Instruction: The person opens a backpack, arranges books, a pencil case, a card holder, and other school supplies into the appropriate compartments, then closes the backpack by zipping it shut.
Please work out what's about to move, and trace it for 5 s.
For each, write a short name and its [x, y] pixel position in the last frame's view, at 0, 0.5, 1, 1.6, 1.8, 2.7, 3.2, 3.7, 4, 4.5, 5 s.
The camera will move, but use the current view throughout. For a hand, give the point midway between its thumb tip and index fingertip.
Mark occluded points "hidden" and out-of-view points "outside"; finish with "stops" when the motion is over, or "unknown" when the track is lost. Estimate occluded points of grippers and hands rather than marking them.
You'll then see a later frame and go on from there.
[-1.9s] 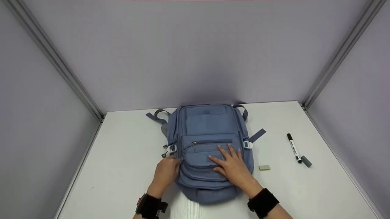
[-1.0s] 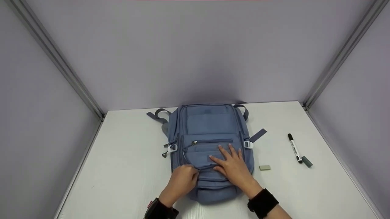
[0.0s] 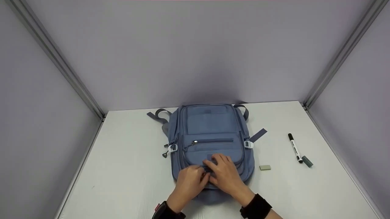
left hand: [205, 176] [201, 170] [197, 165] [196, 165] [197, 166] [202, 166] [202, 166] [200, 167] stops
right hand: [203, 169] [205, 170] [207, 171] [215, 173] [219, 172] [231, 171] [244, 166] [248, 159] [247, 151] [245, 139] [243, 137]

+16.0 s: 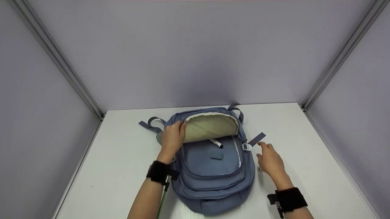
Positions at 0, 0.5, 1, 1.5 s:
right hand: [257, 149] [263, 169] [266, 171] [263, 163]

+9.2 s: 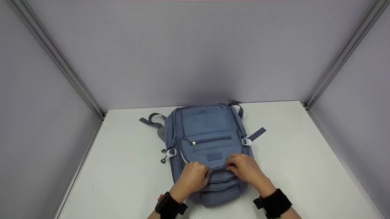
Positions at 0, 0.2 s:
left hand: [205, 174] [195, 174]

